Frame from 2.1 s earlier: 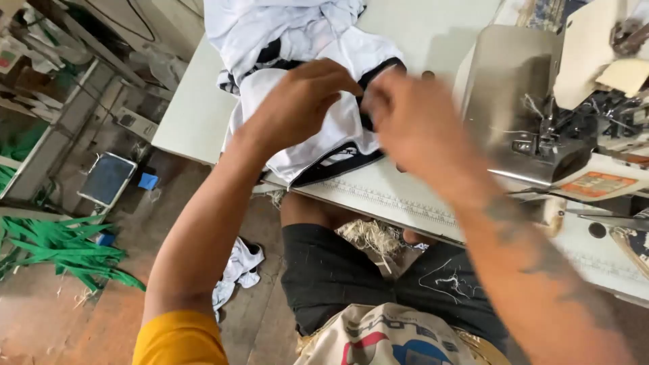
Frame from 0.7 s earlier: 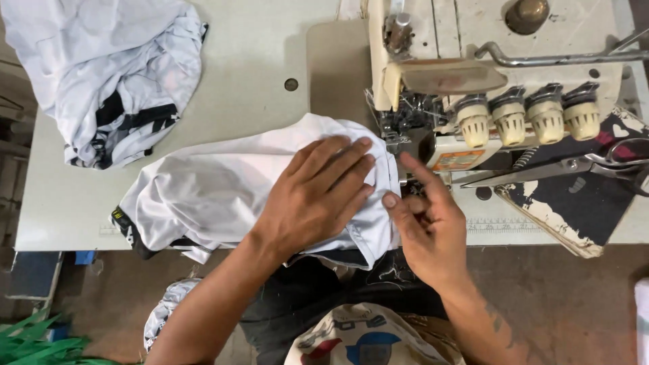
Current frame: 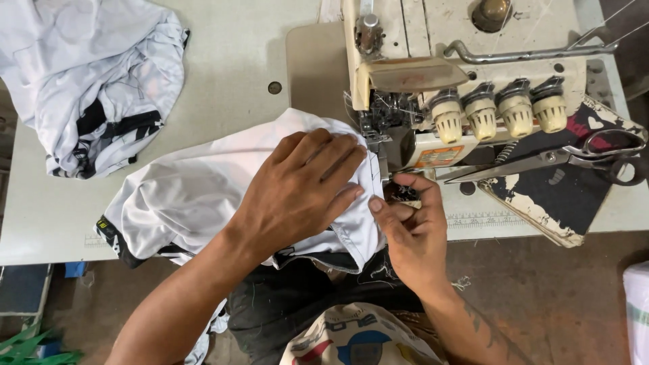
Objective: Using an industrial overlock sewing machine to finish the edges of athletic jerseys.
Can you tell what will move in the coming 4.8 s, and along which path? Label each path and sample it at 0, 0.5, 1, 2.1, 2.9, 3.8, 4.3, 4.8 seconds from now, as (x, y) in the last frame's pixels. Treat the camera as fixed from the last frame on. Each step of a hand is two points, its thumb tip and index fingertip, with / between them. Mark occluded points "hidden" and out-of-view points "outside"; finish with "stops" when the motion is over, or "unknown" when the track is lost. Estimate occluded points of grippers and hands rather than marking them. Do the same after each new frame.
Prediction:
white jersey with black trim: (238, 193) (238, 189) (263, 192) (263, 193) (256, 198) (260, 214) (250, 208) (227, 208)
left hand: (364, 185)/(360, 153) (360, 176)/(357, 137) (242, 203)/(246, 160) (261, 223)/(203, 133) (231, 203)/(239, 176) (239, 206)/(267, 174) (251, 178)/(248, 148) (346, 156)/(335, 123)
right hand: (376, 205)/(393, 184) (379, 189)/(395, 188) (374, 212)/(381, 229) (375, 209)/(376, 218) (370, 217)/(380, 230) (380, 224)/(388, 235) (377, 216)/(382, 228) (376, 211)/(379, 211)

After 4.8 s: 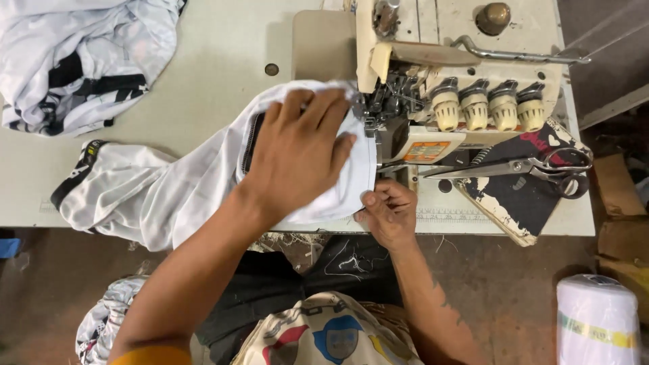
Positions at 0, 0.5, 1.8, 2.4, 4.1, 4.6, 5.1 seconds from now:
white jersey with black trim: (223, 177) (222, 181) (254, 144) (211, 185) outside stops
white jersey with orange print: (86, 56) (86, 56) (86, 56) (86, 56) hidden (80, 17) (57, 87)
white jersey with black trim: hidden hidden hidden hidden hidden (95, 193) (80, 204)
large metal scissors: (517, 166) (517, 166) (517, 166) (515, 181) hidden hidden hidden
left hand: (353, 136)/(345, 102) (336, 88)/(344, 61) (332, 154)/(357, 140) (326, 186)/(315, 144) unknown
right hand: (367, 198)/(368, 199) (360, 195)/(367, 211) (389, 176)/(380, 182) (480, 189)/(492, 170) (376, 224)/(384, 142) outside (125, 238)/(103, 184)

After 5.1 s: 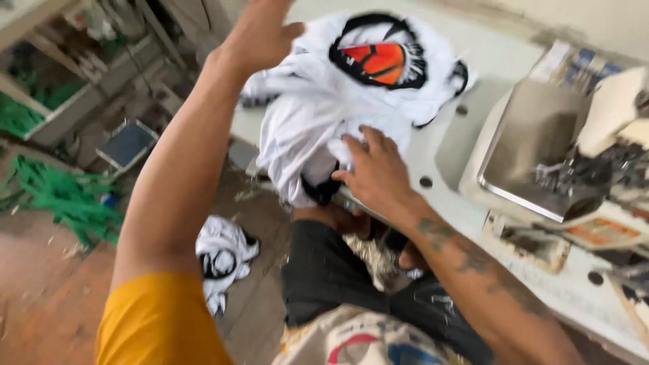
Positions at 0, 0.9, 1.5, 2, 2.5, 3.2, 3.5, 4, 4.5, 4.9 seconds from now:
white jersey with orange print: (370, 66) (304, 95) (365, 267) (270, 177) (417, 161) (455, 155) (445, 159) (467, 172) (449, 157) (476, 171)
white jersey with black trim: (309, 142) (323, 317) (329, 291) stops
left hand: (300, 25)/outside (268, 95)/(286, 82) (308, 253)/(302, 245) (385, 72)/(380, 41) (552, 221)/(552, 209) (573, 206)/(586, 190) (546, 207)/(581, 167) (392, 157)/(405, 133) (390, 167)/(409, 156) (399, 121)/(415, 111)
right hand: (335, 177)/(346, 135) (398, 289)/(387, 295) (424, 246)/(410, 223) (390, 224)/(383, 205) (516, 258)/(509, 280) (553, 241)/(540, 254) (551, 249)/(536, 261) (547, 253)/(536, 259) (527, 256)/(525, 270) (524, 258)/(518, 270)

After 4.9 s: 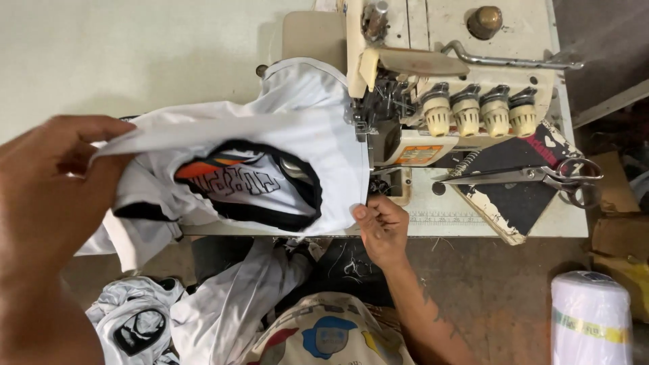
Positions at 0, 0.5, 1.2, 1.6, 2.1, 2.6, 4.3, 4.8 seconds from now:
white jersey with orange print: (238, 167) (221, 175) (237, 152) (215, 155) (213, 153) (205, 157) (209, 181) (162, 247)
large metal scissors: (529, 174) (529, 174) (529, 174) (529, 174) (529, 174) (529, 174) (486, 193) (500, 188)
left hand: (115, 146)/(126, 126) (170, 198)/(169, 157) (157, 126)/(55, 56) (329, 249)/(300, 161) (345, 235)/(346, 187) (341, 186)/(350, 177) (119, 178)/(190, 158) (103, 160)/(133, 151)
right hand: (357, 210)/(359, 222) (356, 205)/(361, 218) (358, 208)/(360, 223) (352, 197)/(349, 197) (351, 202)/(349, 203) (358, 168)/(384, 150) (445, 203)/(450, 180) unknown

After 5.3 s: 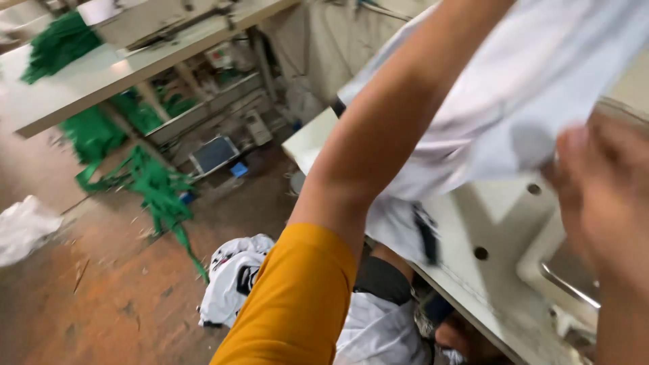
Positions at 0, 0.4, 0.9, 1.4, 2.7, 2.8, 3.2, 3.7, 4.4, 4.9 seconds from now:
white jersey with orange print: (497, 112) (479, 213) (532, 214) (533, 219) (497, 216) (498, 219) (495, 225) (511, 227) (505, 218) (516, 219)
right hand: (576, 138)/(570, 132) (572, 334)/(614, 325) (628, 363)/outside (644, 356)/(626, 359) (603, 361)/outside (602, 360)/outside outside (595, 360)/outside (622, 361)/(621, 351) outside

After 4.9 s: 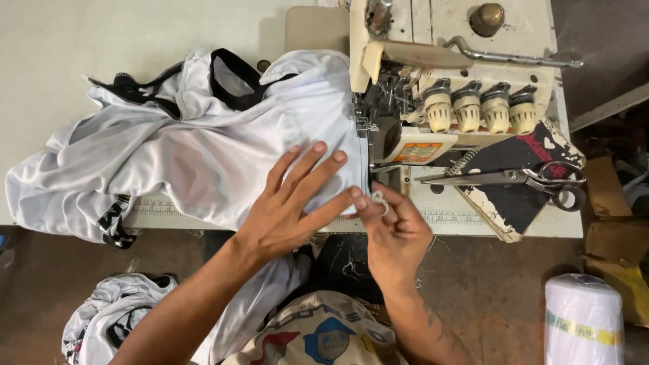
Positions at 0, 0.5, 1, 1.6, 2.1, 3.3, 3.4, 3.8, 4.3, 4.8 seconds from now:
white jersey with orange print: (203, 147) (174, 139) (154, 159) (157, 167) (54, 148) (160, 165) (176, 172) (198, 151) (203, 159) (231, 164)
large metal scissors: (511, 176) (511, 176) (519, 186) (455, 195) (456, 176) (494, 164) stops
left hand: (335, 194)/(356, 191) (317, 146)/(346, 131) (311, 188)/(306, 151) (279, 247)/(309, 239) (215, 198)/(199, 171) (350, 150)/(340, 131) (347, 149)/(342, 137) (343, 164)/(350, 144) (323, 207)/(303, 127) (223, 133)/(220, 110)
right hand: (361, 204)/(372, 186) (392, 181)/(407, 166) (471, 184)/(480, 175) (372, 173)/(388, 161) (436, 181)/(421, 169) (330, 197)/(368, 152) (339, 199)/(362, 158) (356, 185)/(364, 149) (354, 197)/(360, 204) (356, 202)/(356, 215)

